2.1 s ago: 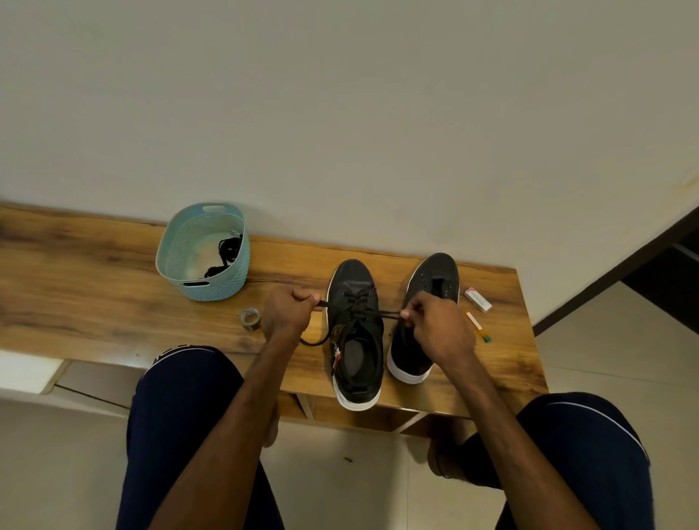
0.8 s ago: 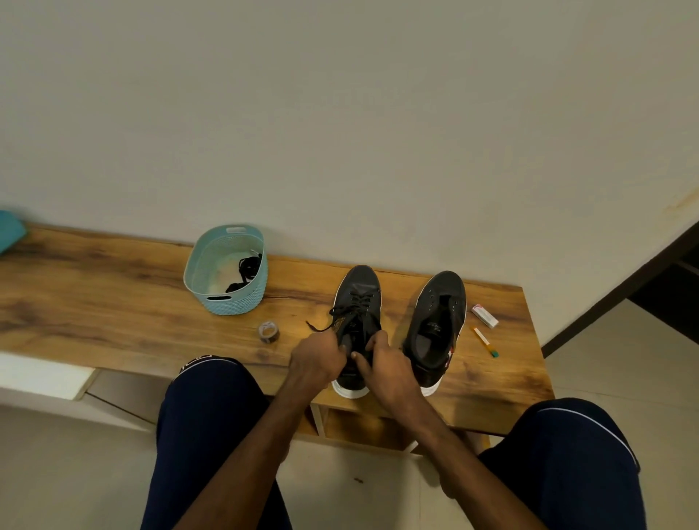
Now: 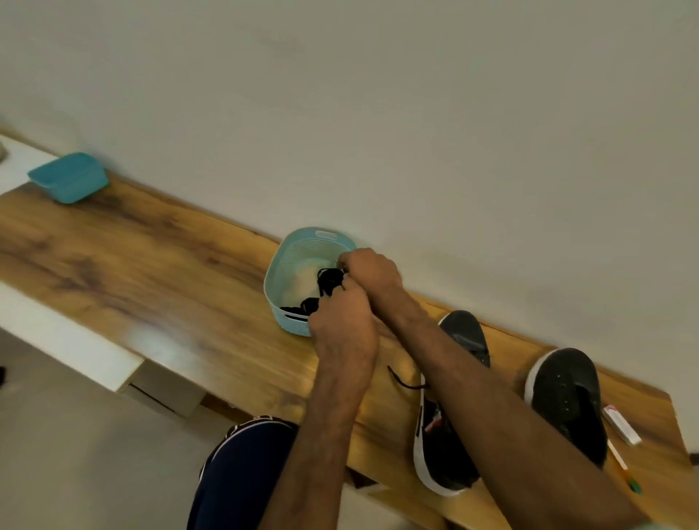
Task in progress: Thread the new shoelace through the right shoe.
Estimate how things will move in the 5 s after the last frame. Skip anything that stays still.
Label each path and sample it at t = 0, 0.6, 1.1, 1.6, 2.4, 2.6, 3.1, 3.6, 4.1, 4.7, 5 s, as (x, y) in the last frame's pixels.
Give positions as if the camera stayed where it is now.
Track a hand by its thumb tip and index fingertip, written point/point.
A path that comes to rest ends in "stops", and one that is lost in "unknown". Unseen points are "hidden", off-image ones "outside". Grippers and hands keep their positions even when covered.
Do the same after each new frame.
black shoelace: (331, 280) (305, 272) (306, 255) (487, 304) (559, 388) (566, 404) (569, 386) (549, 385) (587, 412) (604, 430) (576, 438)
left hand: (350, 298)/(348, 283) (328, 294)/(323, 267) (327, 294)/(320, 268) (412, 302)/(403, 290) (546, 387)/(558, 375) (559, 397)/(560, 379) (488, 340)/(511, 340) (537, 371)/(535, 358) (552, 393)/(558, 405) (599, 414)/(610, 393) (535, 355)/(541, 362)
right hand: (349, 273)/(344, 268) (318, 255)/(318, 261) (320, 247)/(314, 243) (503, 317)/(509, 315) (634, 398)/(619, 385) (587, 398)/(579, 388) (687, 398)/(658, 399) (566, 407)/(560, 379) outside (625, 413)/(629, 404) (662, 430)/(659, 428)

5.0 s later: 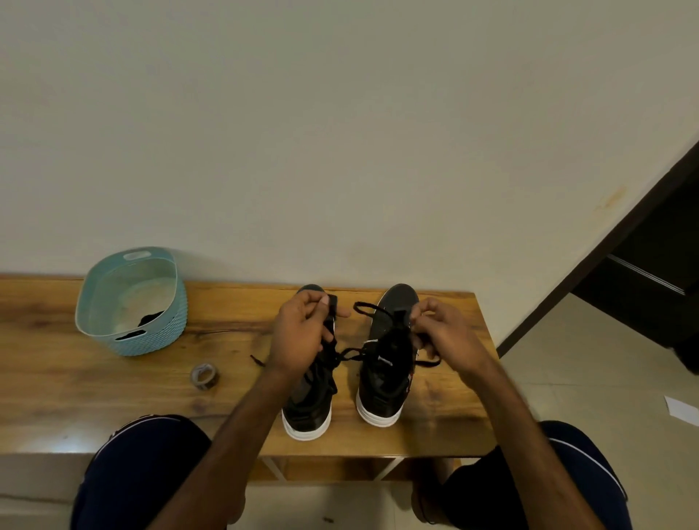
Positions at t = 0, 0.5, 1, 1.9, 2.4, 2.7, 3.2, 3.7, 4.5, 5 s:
black sneaker with white sole: (388, 356) (388, 356) (388, 356) (388, 356) (394, 346) (394, 370) (387, 385) stops
black shoelace: (366, 348) (355, 350) (349, 335) (444, 363) (439, 381) (439, 378) (430, 382) stops
left hand: (322, 297)/(331, 301) (328, 290)/(336, 295) (335, 293)/(342, 300) (434, 405)/(450, 401) (400, 398)/(386, 380) (424, 394)/(410, 387) (396, 343)/(397, 331) (403, 341)/(405, 332) stops
right hand: (421, 318)/(417, 317) (455, 370)/(463, 359) (364, 356)/(372, 355) (469, 332)/(471, 322) (487, 308)/(482, 294) (472, 297)/(462, 295) (419, 334)/(419, 334) (417, 336)/(415, 335) (411, 339)/(410, 338) (413, 336)/(418, 322)

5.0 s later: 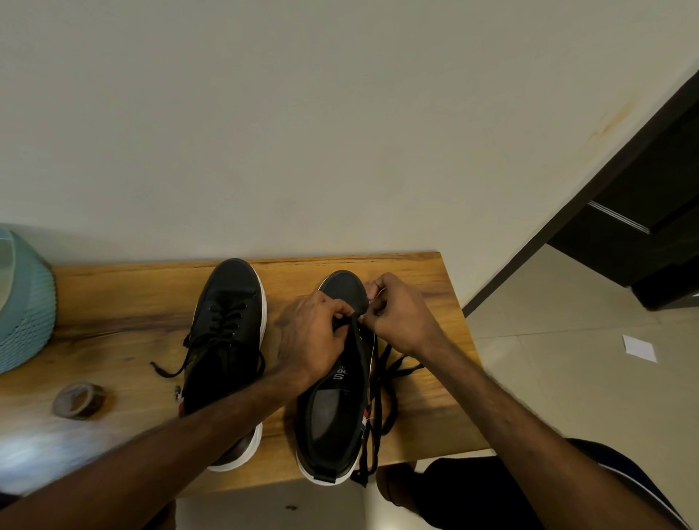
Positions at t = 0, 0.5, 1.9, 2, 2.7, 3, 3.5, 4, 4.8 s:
black shoelace: (383, 378) (385, 378) (384, 379) (384, 379) (386, 377) (386, 378) (385, 385) (387, 395) (388, 394)
left hand: (350, 321)/(355, 308) (350, 320)/(357, 306) (344, 324)/(351, 323) (345, 325)/(350, 323) (326, 302)/(326, 298) (335, 322)/(309, 307) (295, 313)/(299, 319) (308, 314)/(313, 317) (314, 319)/(313, 317)
right hand: (364, 318)/(369, 299) (365, 320)/(374, 306) (343, 318)/(362, 317) (354, 326)/(363, 316) (332, 297)/(328, 301) (333, 304)/(335, 304) (322, 312)/(320, 314) (317, 317)/(316, 304) (327, 317)/(327, 311)

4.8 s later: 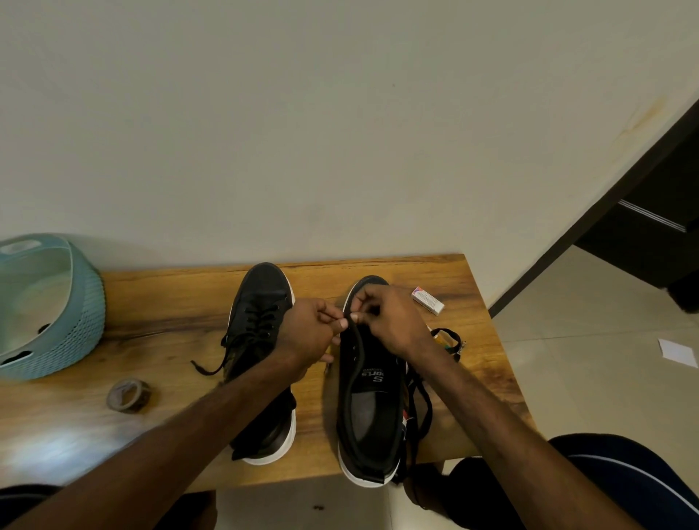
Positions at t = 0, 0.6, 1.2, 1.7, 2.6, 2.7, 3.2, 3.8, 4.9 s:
left hand: (343, 321)/(342, 319) (347, 321)/(346, 319) (344, 319)/(346, 316) (351, 305)/(353, 319) (340, 315)/(348, 324) (340, 317)/(349, 324) (343, 311)/(350, 321) (338, 313)/(343, 311) (336, 282)/(331, 299)

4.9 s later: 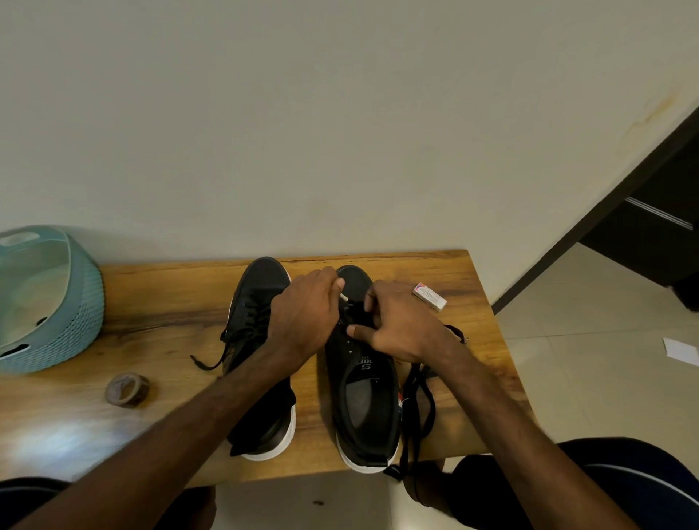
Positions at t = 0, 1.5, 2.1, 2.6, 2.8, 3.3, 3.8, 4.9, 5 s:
black sneaker with white sole: (364, 370) (379, 373) (378, 374) (372, 373) (374, 374) (374, 374) (376, 372) (384, 375) (384, 375)
black shoelace: (419, 382) (411, 282) (419, 286) (423, 370) (421, 373) (419, 374) (447, 339) (429, 371) (429, 370)
left hand: (338, 277)/(332, 294) (385, 328)/(358, 297) (372, 319)/(355, 324) (334, 316)/(339, 318) (336, 315)/(340, 319) (340, 313)/(351, 310) (337, 312)/(345, 312) (360, 309)/(356, 311) (362, 310)/(358, 313)
right hand: (350, 326)/(368, 310) (417, 125)/(409, 135) (371, 164)/(369, 173) (356, 309)/(353, 302) (356, 307)/(352, 306) (358, 305)/(352, 301) (355, 307)/(362, 291) (359, 304)/(373, 321) (369, 304)/(372, 320)

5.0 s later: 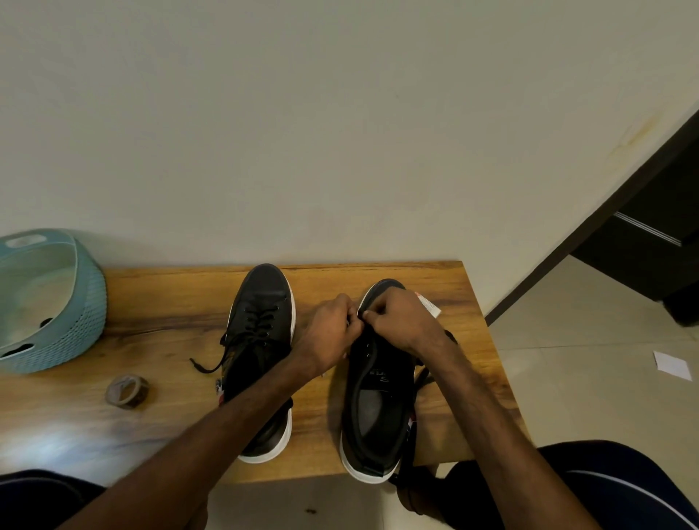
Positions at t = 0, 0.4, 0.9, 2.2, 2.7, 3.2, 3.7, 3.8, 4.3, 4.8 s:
black sneaker with white sole: (379, 380) (382, 380) (383, 381) (372, 375) (365, 372) stops
black shoelace: (423, 376) (423, 379) (422, 380) (296, 273) (339, 321) (287, 261) (333, 312) (339, 315) (416, 304) hidden
left hand: (358, 316)/(355, 320) (352, 312)/(355, 315) (349, 311)/(348, 315) (244, 223)/(256, 242) (336, 306)/(330, 316) (221, 222)/(221, 237) (342, 313)/(334, 320) (344, 318)/(338, 324) (267, 246)/(288, 252) unknown
right hand: (365, 311)/(368, 327) (372, 315)/(382, 334) (366, 313)/(374, 332) (381, 342)/(395, 333) (379, 331)/(387, 317) (398, 340)/(406, 319) (391, 315)/(402, 312) (391, 328)/(397, 335) (410, 222)/(391, 216) unknown

